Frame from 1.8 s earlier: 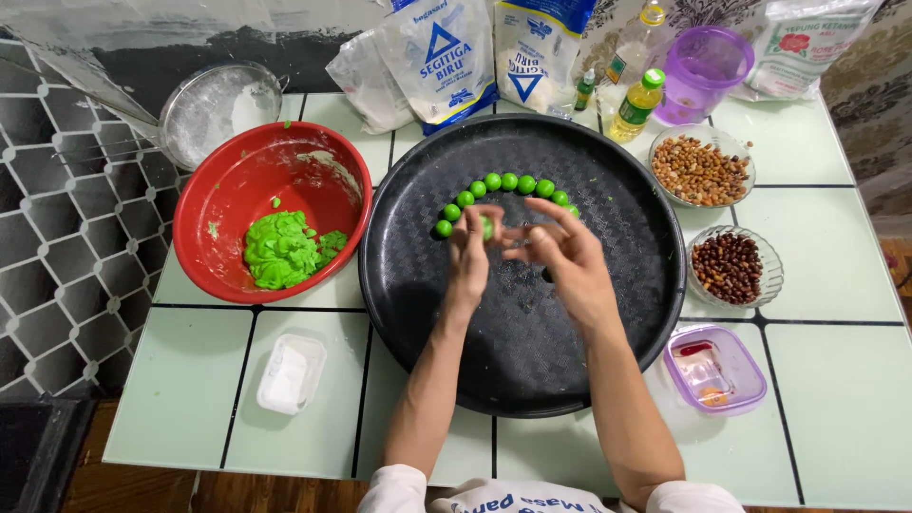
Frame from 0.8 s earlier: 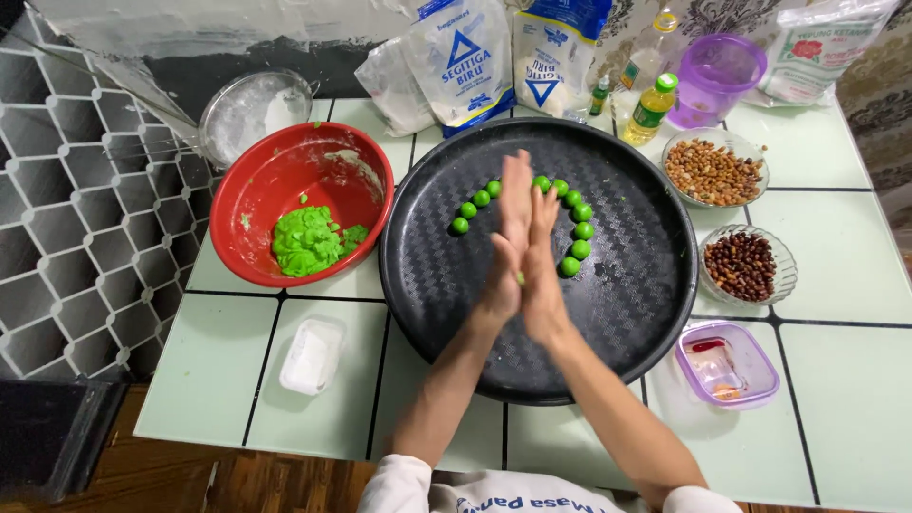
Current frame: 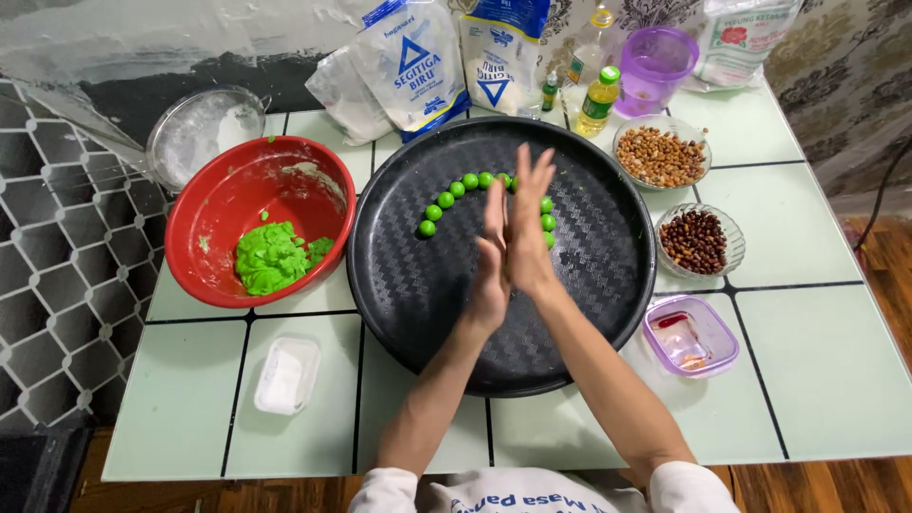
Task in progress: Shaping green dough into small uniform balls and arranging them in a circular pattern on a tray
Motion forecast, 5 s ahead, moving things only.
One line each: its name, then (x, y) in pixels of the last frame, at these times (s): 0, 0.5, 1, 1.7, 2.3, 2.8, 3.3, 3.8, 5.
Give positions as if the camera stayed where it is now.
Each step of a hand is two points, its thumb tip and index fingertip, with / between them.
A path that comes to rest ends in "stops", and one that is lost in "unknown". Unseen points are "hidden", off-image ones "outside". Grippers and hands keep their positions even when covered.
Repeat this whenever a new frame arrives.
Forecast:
small piece of green dough: hidden hidden (506, 238) (515, 246) (521, 251) (502, 239) (485, 228) (463, 216) (465, 219)
left hand: (484, 239)/(490, 181) (491, 246)/(499, 169) (479, 254)/(503, 175) (478, 201)/(484, 161) (514, 244)/(513, 216) (524, 263)/(533, 211) (481, 223)/(493, 213) (465, 214)/(478, 203) (455, 204)/(481, 217)
right hand: (501, 204)/(523, 153) (524, 199)/(541, 155) (510, 215)/(537, 162) (507, 255)/(508, 192) (514, 219)/(543, 160) (567, 188)/(557, 149) (487, 242)/(487, 200) (497, 233)/(487, 195) (508, 217)/(506, 175)

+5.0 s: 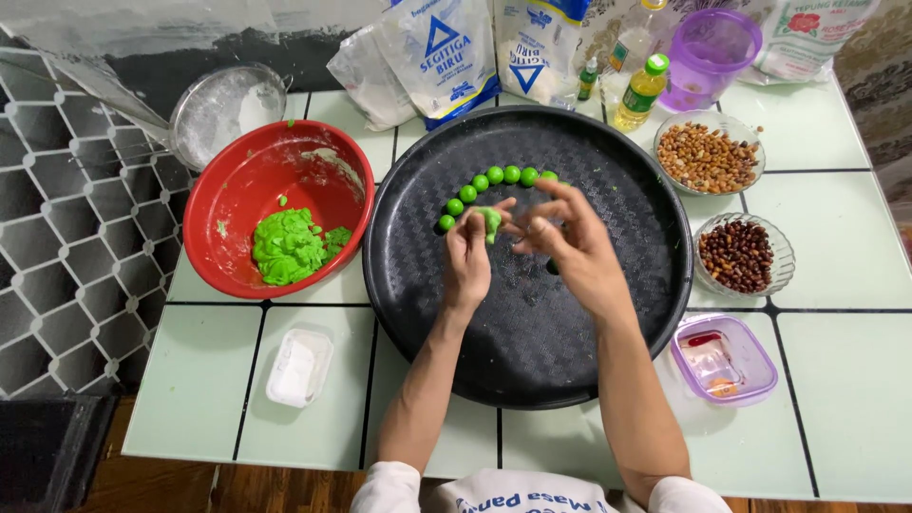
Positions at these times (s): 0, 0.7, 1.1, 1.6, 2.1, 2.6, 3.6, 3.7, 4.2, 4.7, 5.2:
small piece of green dough: (487, 221) (494, 208) (464, 217) (511, 229) (484, 212) (525, 235) (519, 232) (508, 222) (481, 215) (512, 242) (469, 245)
left hand: (477, 206)/(504, 219) (474, 206)/(502, 189) (473, 202)/(497, 200) (498, 211)/(526, 227) (484, 212)/(489, 176) (549, 242)/(536, 195) (509, 220)/(523, 212) (483, 207)/(506, 201) (477, 210)/(497, 198) (495, 216)/(524, 210) (451, 209)/(464, 185)
right hand: (534, 223)/(534, 177) (531, 223)/(544, 171) (530, 227)/(524, 185) (521, 243)/(528, 184) (540, 229)/(530, 179) (519, 247)/(533, 186) (519, 242)/(521, 193) (533, 229)/(536, 187) (529, 235)/(522, 194) (525, 240)/(532, 189) (503, 268)/(482, 229)

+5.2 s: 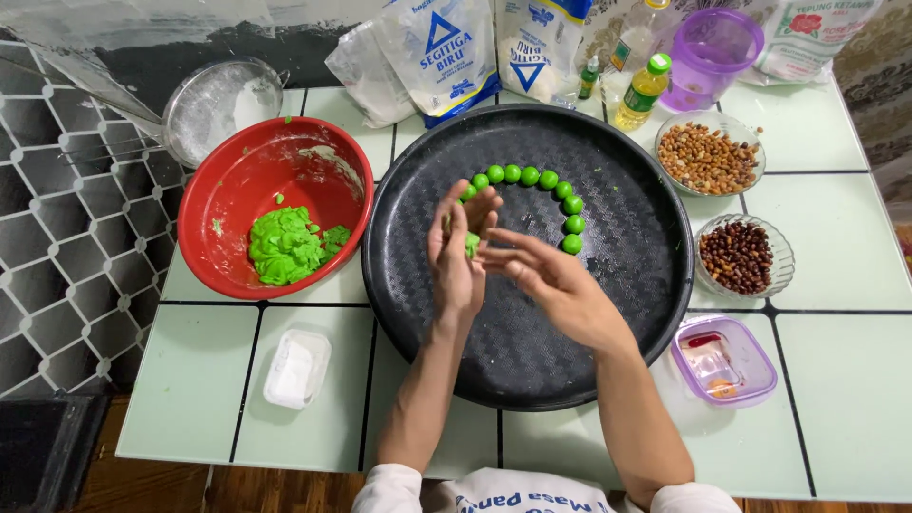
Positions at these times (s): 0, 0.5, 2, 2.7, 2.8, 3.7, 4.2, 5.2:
small piece of green dough: (472, 245) hidden (505, 287) (538, 277) (534, 270) (533, 270) (532, 270) hidden
left hand: (454, 209)/(467, 184) (485, 236)/(505, 151) (474, 264)/(500, 158) (516, 248)/(543, 191) (502, 257)/(528, 187) (513, 273)/(516, 185) (513, 274)/(522, 194) (502, 240)/(521, 189)
right hand: (508, 269)/(487, 229) (541, 206)/(556, 153) (516, 249)/(544, 183) (554, 199)/(574, 135) (534, 202)/(565, 137) (506, 230)/(568, 152) (536, 214)/(572, 145) (536, 209)/(559, 151)

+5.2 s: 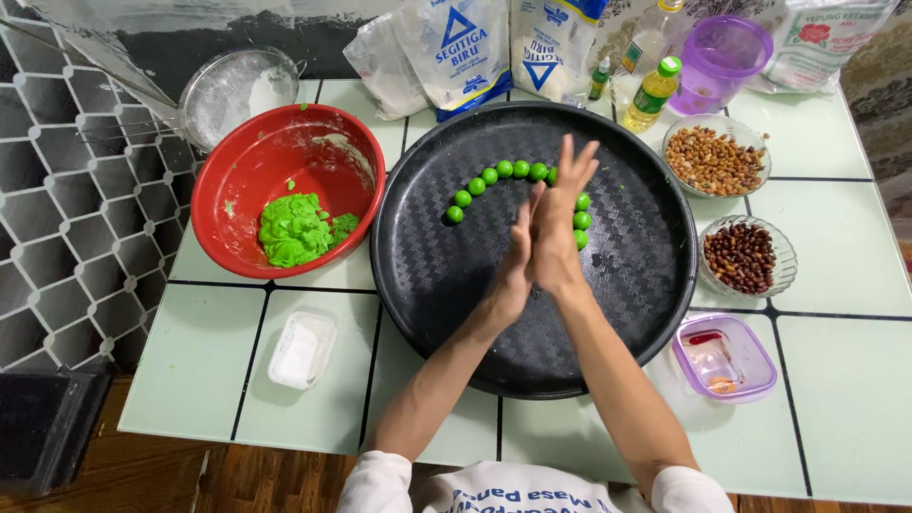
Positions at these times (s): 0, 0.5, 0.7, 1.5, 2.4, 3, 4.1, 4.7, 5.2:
small piece of green dough: hidden hidden (509, 255) hidden (550, 241) (515, 231) (497, 215) (520, 225) (483, 213)
left hand: (512, 227)/(531, 181) (511, 224)/(531, 186) (484, 209)/(500, 153) (521, 246)/(533, 157) (557, 270)/(555, 183) (517, 221)/(535, 218) (496, 200)/(525, 201) (499, 201)/(511, 170) (475, 205)/(497, 195)
right hand: (546, 198)/(570, 143) (550, 195)/(579, 139) (515, 247)/(531, 190) (534, 222)/(562, 171) (579, 197)/(568, 153) (574, 197)/(568, 166) (535, 225)/(531, 186) (535, 232)/(541, 190) (555, 225)/(542, 188)

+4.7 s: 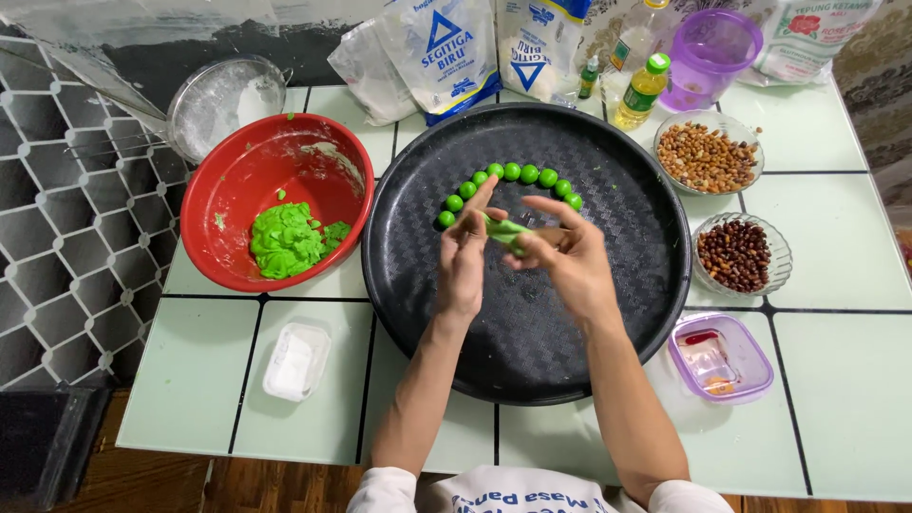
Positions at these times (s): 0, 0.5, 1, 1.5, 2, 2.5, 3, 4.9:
small piece of green dough: (507, 234) (471, 222) (520, 239) (522, 221) (512, 223) (537, 199) (472, 197) hidden
left hand: (484, 212)/(497, 179) (462, 214)/(484, 203) (479, 243)/(504, 192) (495, 223)/(512, 206) (505, 224)/(502, 187) (497, 206)/(525, 193) (478, 200)/(483, 179) (504, 254)/(525, 169)
right hand: (524, 240)/(529, 196) (542, 233)/(529, 196) (513, 244)/(512, 192) (549, 225)/(555, 178) (535, 239)/(541, 189) (536, 225)/(549, 170) (556, 225)/(550, 194) (505, 228)/(560, 143)

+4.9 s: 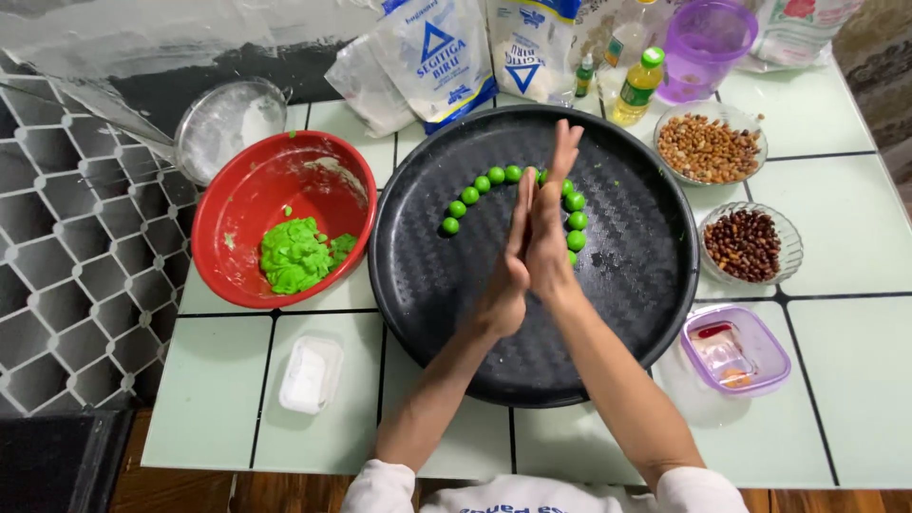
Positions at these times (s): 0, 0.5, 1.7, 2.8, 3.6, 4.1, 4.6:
small piece of green dough: hidden (552, 268) (534, 222) (513, 226) (514, 227) (478, 226) (515, 233)
left hand: (506, 257)/(523, 170) (553, 288)/(554, 182) (533, 217)/(542, 199) (477, 207)/(505, 207) (488, 212)/(520, 210) (478, 217)/(508, 211) (486, 217)/(530, 208)
right hand: (506, 230)/(557, 142) (542, 245)/(591, 150) (531, 231)/(547, 185) (532, 238)/(532, 194) (524, 232)/(522, 194) (528, 237)/(521, 198) (534, 232)/(532, 196)

